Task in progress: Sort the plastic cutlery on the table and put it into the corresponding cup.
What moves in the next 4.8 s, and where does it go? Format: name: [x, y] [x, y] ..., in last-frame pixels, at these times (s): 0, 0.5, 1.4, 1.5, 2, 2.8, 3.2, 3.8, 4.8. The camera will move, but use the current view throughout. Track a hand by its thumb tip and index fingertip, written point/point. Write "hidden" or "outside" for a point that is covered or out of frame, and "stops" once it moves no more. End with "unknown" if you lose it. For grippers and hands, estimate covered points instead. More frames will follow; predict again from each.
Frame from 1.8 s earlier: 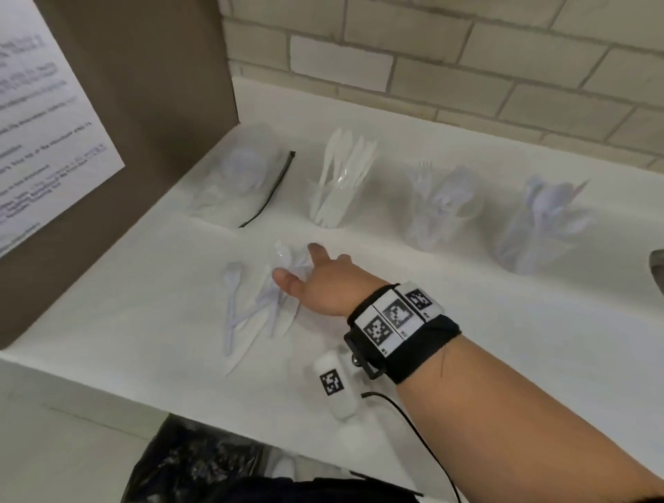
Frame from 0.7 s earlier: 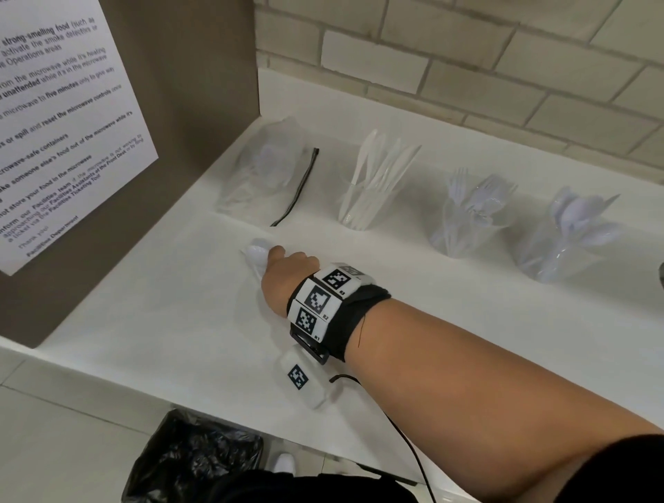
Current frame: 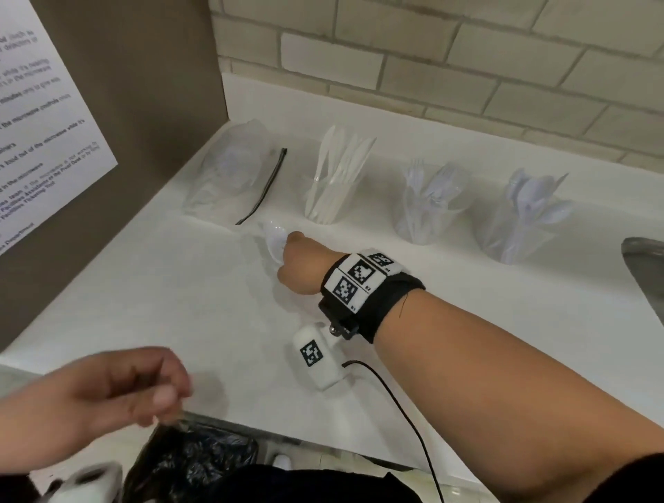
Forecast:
small bunch of white plastic cutlery: hidden [425, 142] [377, 208] [373, 211] [339, 194] [334, 203] [298, 194] [300, 195] [354, 196]
pair of white plastic knives: hidden [423, 135] [362, 195] [355, 196] [332, 188] [367, 179] [414, 91] hidden hidden
white plastic fork: hidden [441, 137] [388, 242] [383, 246] hidden hidden hidden [308, 205] [415, 200]

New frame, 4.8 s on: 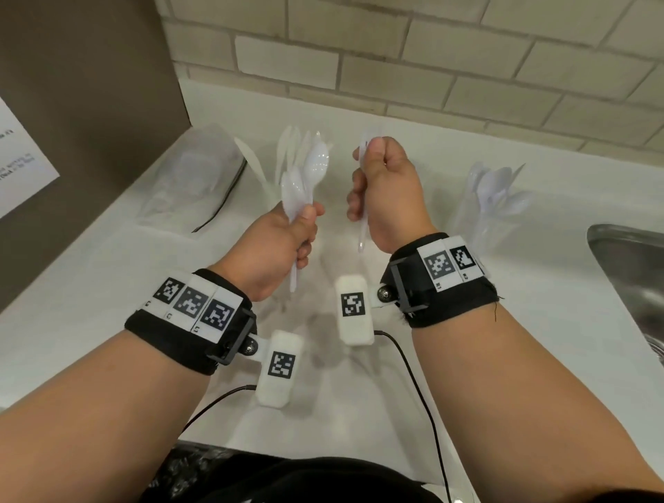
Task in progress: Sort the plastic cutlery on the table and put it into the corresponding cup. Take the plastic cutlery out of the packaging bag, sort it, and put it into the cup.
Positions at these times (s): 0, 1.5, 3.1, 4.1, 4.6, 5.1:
small bunch of white plastic cutlery: [301, 197] [349, 201] hidden hidden hidden hidden
left hand: [312, 205]/[324, 211] [357, 211]/[346, 219] unknown
right hand: [375, 139]/[355, 157] [410, 149]/[408, 124] unknown

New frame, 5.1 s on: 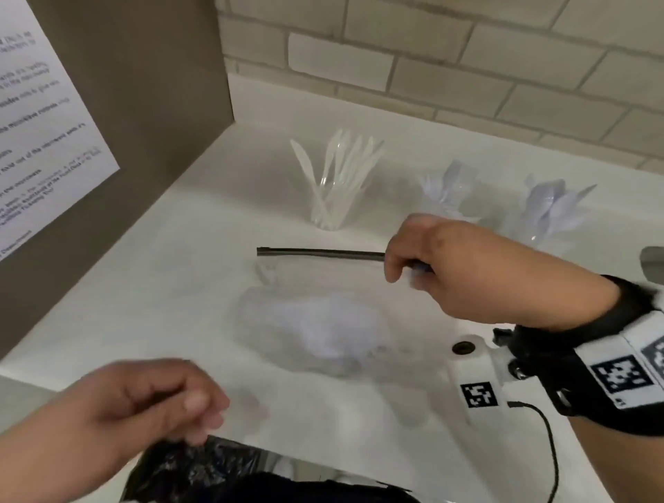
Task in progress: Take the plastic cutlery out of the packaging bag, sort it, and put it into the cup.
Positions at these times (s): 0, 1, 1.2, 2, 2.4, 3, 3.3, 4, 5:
clear plastic bag with black zipper: hidden [387, 318] [388, 319] [374, 313] [376, 303] [362, 289] [370, 286] [361, 291] [298, 301]

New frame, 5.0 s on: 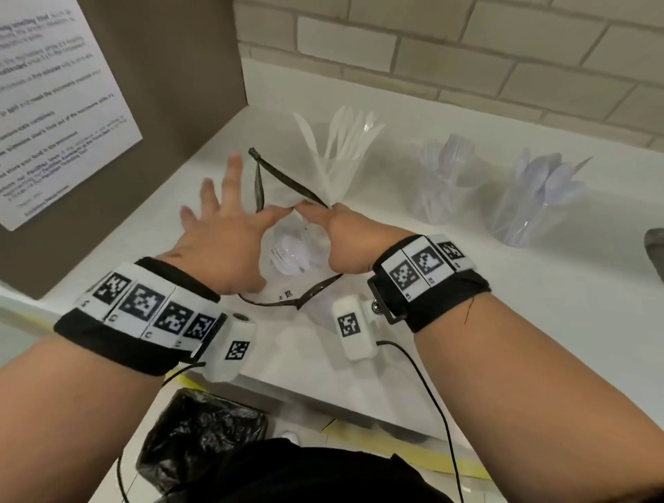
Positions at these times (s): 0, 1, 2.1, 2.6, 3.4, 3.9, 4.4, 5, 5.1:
clear plastic bag with black zipper: [295, 254] [222, 234] [237, 226] [219, 219] [222, 234] [226, 224] [194, 176] stops
large bunch of white plastic cutlery: [293, 251] [293, 251] [227, 234] [223, 222] [225, 213] [255, 151] [347, 98] [376, 137] [364, 149]
left hand: [258, 278]/[290, 203] [204, 259]/[186, 214] [224, 259]/[205, 207] [213, 244]/[202, 196] [182, 221]/[198, 202] [185, 219]/[193, 182] [205, 125]/[203, 128] [336, 117]/[371, 180] [397, 166]/[382, 176]
right hand: [338, 253]/[298, 199] [236, 209]/[228, 193] [246, 256]/[249, 242] [240, 245]/[250, 238] [248, 242]/[250, 230] [244, 198]/[242, 181] [304, 131]/[314, 112] [342, 184]/[341, 178] [338, 194]/[339, 187]

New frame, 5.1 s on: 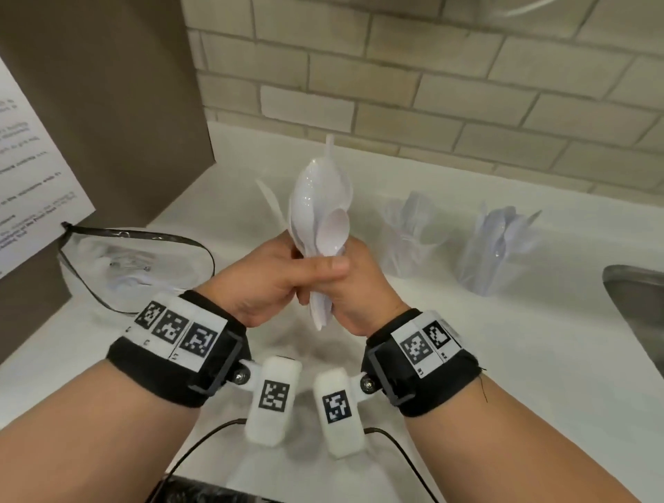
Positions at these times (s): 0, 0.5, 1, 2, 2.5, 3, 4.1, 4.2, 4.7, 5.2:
large bunch of white plastic cutlery: [320, 230] [276, 246] [291, 279] [286, 289] [263, 277] [268, 275] [286, 271] [285, 272] [290, 272] [298, 277]
left hand: [352, 251]/[343, 248] [305, 241]/[317, 251] [319, 312]/[320, 303] [313, 303]/[313, 297] [290, 260]/[290, 270] [297, 277]/[298, 270] [308, 283]/[286, 254] [303, 282]/[281, 257] [301, 286]/[284, 252] [306, 292]/[290, 261]
right hand: [297, 272]/[298, 265] [270, 313]/[281, 300] [316, 199]/[321, 234] [337, 170]/[343, 198] [354, 166]/[328, 185] [297, 230]/[288, 218] [311, 246]/[314, 255] [300, 242]/[311, 251] [282, 235]/[299, 253] [310, 227]/[314, 224]

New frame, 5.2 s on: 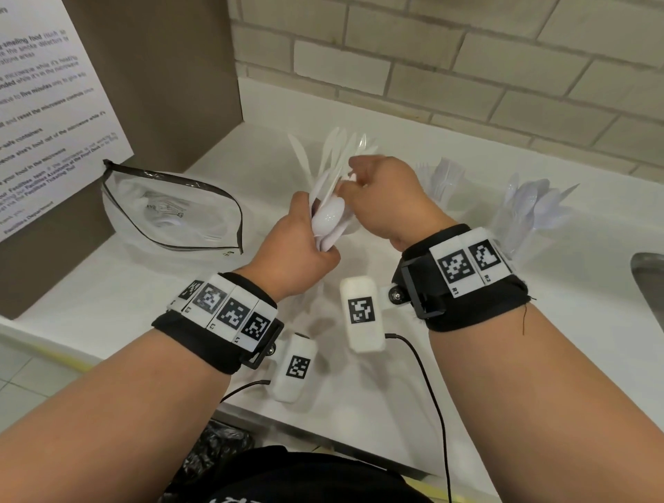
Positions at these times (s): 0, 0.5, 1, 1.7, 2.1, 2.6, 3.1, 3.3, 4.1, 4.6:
large bunch of white plastic cutlery: [326, 228] [325, 223] [329, 224] [327, 222] [325, 225] [276, 214] [287, 208] [292, 208] [319, 216] [328, 216]
bunch of white plastic knives: [334, 187] [347, 172] [361, 157] [364, 136] [390, 97] [370, 84] hidden hidden hidden hidden
left hand: [332, 244]/[319, 213] [336, 237]/[324, 209] [340, 236]/[333, 209] [336, 235]/[329, 211] [334, 241]/[326, 222] [298, 224]/[292, 215] [314, 216]/[322, 209] [320, 209]/[324, 201] [344, 214]/[358, 211] [349, 210]/[367, 205]
right hand: [342, 178]/[345, 178] [365, 134]/[363, 154] [387, 120]/[368, 128] [371, 118]/[362, 121] [379, 96]/[375, 82] [364, 90]/[364, 74] [347, 126]/[361, 103] [358, 106]/[354, 127] [373, 173]/[363, 177] [356, 187]/[350, 201]

